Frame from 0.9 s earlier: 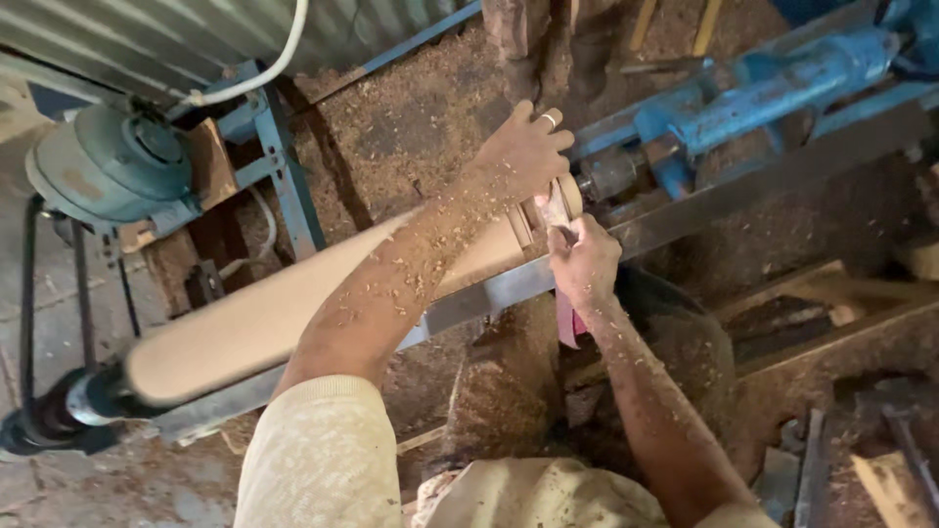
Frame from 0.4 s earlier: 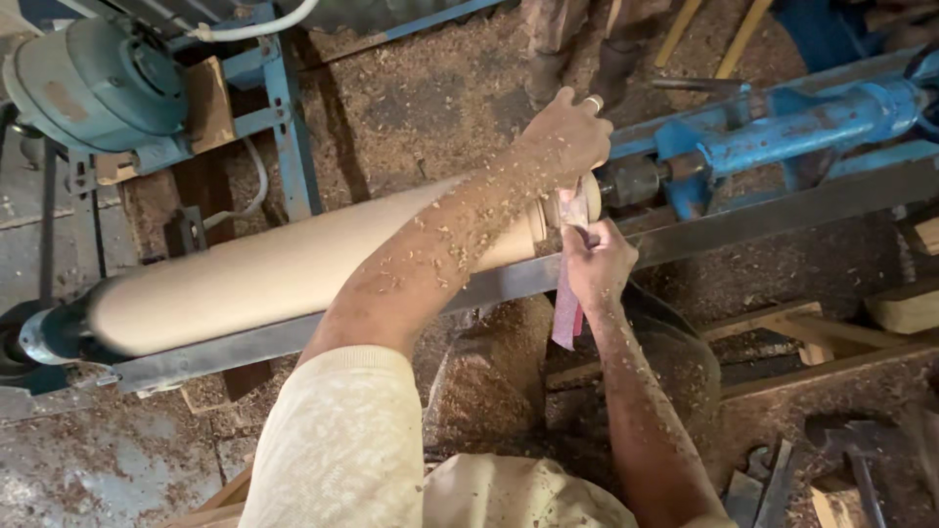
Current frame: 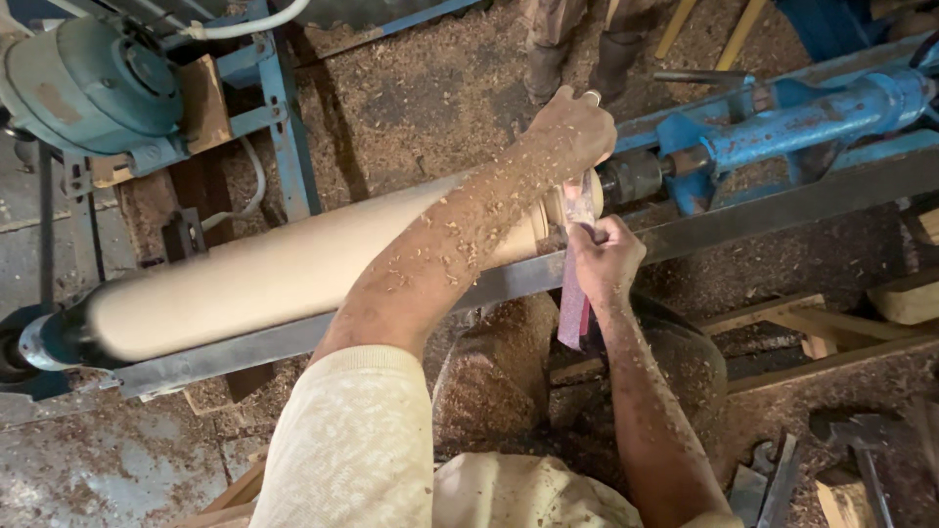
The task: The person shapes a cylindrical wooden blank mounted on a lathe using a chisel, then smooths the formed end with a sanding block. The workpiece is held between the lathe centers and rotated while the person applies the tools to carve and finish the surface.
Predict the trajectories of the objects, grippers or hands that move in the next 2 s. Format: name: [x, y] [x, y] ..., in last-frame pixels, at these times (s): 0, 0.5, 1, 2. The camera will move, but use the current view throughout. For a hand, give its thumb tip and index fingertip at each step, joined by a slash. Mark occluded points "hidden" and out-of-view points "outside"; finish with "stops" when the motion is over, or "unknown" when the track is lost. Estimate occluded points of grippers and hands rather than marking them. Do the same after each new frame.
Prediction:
reddish sandpaper strip: [575, 265] [579, 264] [584, 262] outside
left hand: [572, 184]/[582, 167] [567, 192]/[585, 164] [574, 187]/[584, 152] [605, 213]/[596, 175]
right hand: [578, 226]/[587, 237] [578, 224]/[585, 235] [577, 219]/[582, 225] outside

